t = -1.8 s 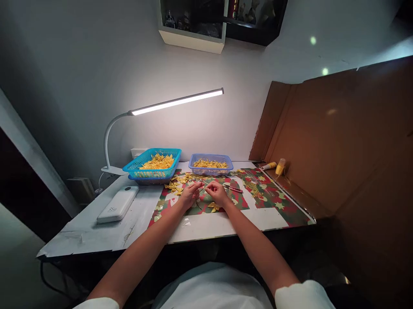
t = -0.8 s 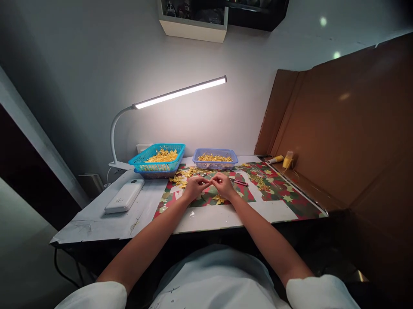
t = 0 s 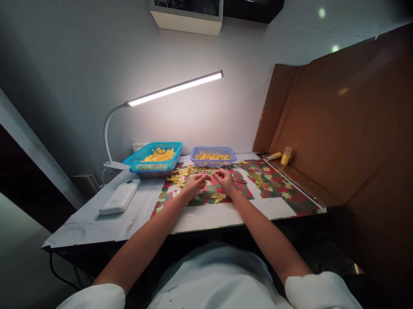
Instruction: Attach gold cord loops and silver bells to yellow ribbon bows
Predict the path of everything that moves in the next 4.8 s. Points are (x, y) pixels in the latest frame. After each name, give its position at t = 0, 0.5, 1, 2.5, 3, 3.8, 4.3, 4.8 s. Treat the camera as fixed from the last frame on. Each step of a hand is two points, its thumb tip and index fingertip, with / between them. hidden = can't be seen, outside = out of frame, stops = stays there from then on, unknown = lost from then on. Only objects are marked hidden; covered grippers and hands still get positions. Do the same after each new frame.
left hand: (209, 175)/(210, 180) (212, 182)/(210, 183) (200, 169)/(202, 171) (211, 178)/(208, 182) (208, 178)/(207, 179) stops
right hand: (212, 174)/(213, 177) (210, 178)/(211, 183) (211, 177)/(213, 181) (207, 180)/(212, 181) stops

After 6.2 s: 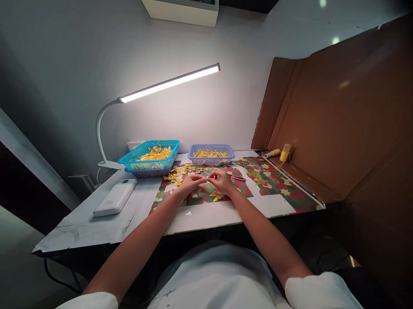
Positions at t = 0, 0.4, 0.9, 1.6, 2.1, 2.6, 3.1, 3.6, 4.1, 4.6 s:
left hand: (208, 179)/(207, 182) (206, 175)/(202, 178) (205, 174)/(203, 174) (206, 176)/(203, 174) (204, 174)/(199, 173) (202, 173)/(196, 172) (201, 173)/(196, 172) (198, 171)/(193, 170) (196, 170)/(189, 171) (201, 175)/(199, 175)

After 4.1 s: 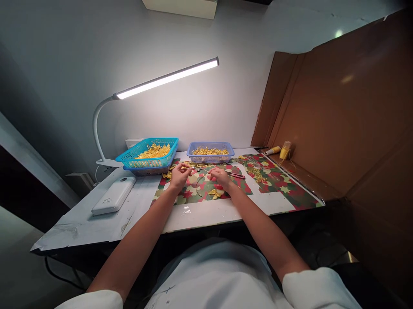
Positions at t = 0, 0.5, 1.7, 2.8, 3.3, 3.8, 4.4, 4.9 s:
thin gold cord: (201, 176) (204, 171) (201, 177) (201, 175) (201, 175) (201, 175) (198, 178) (217, 177)
small thread snips: (236, 175) (236, 175) (231, 174) (208, 170) (208, 170) (208, 170) (227, 168) (240, 176)
left hand: (195, 168)/(188, 168) (201, 172)/(198, 172) (201, 175)/(194, 179) (201, 172)/(201, 177) (201, 172)/(200, 177) (201, 172)/(200, 177) (191, 162)/(191, 167) (216, 183)/(213, 189)
right hand: (211, 174)/(212, 179) (212, 173)/(211, 176) (231, 174)/(233, 174) (208, 172)/(213, 177) (208, 171)/(213, 176) (208, 172)/(213, 177) (223, 169)/(222, 171) (207, 176)/(202, 174)

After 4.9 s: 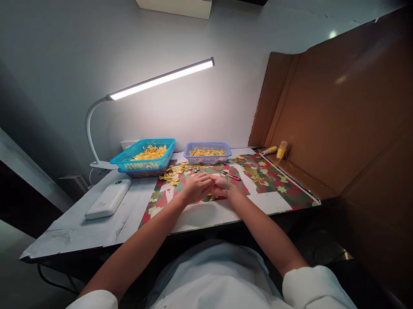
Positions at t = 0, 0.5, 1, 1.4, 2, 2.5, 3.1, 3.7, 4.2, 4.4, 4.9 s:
yellow ribbon bow: (212, 197) (212, 197) (212, 197) (213, 192) (200, 175) (199, 174) (195, 171) (200, 174) stops
thin gold cord: (214, 179) (217, 174) (222, 166) (219, 168) (214, 170) (209, 174) (211, 171) (207, 174) (206, 178) stops
left hand: (213, 185)/(210, 190) (215, 186)/(217, 186) (213, 193)/(213, 194) (211, 191)/(211, 191) (203, 177)/(205, 174) (200, 175)/(200, 172) (201, 175)/(197, 169) (201, 174)/(198, 170) (201, 178)/(202, 169) stops

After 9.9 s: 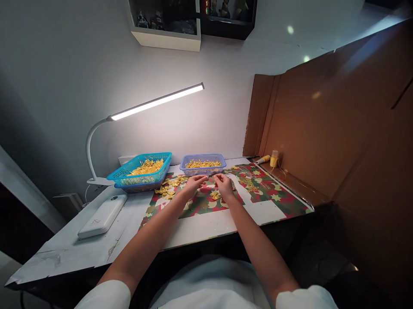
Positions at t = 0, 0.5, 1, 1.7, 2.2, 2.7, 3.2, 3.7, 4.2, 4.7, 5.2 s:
yellow ribbon bow: (216, 195) (216, 195) (216, 195) (216, 195) (216, 195) (216, 197) (208, 189) (211, 198) (214, 197) (208, 185) (204, 182)
left hand: (210, 178)/(210, 178) (207, 178)/(207, 179) (206, 181)/(207, 180) (206, 179)/(206, 180) (214, 197)/(214, 195) (219, 200)/(217, 199) (208, 190)/(211, 189) (213, 192)/(211, 194) (217, 202)/(218, 199) (211, 188)/(212, 190) (207, 183)/(207, 181)
right hand: (213, 175)/(214, 178) (206, 179)/(208, 184) (204, 181)/(208, 187) (207, 181)/(207, 183) (216, 172)/(216, 174) (218, 171)/(220, 172) (219, 171)/(220, 172) (216, 173)/(218, 174) (216, 173)/(218, 174) (218, 171)/(220, 173) (214, 174)/(215, 175)

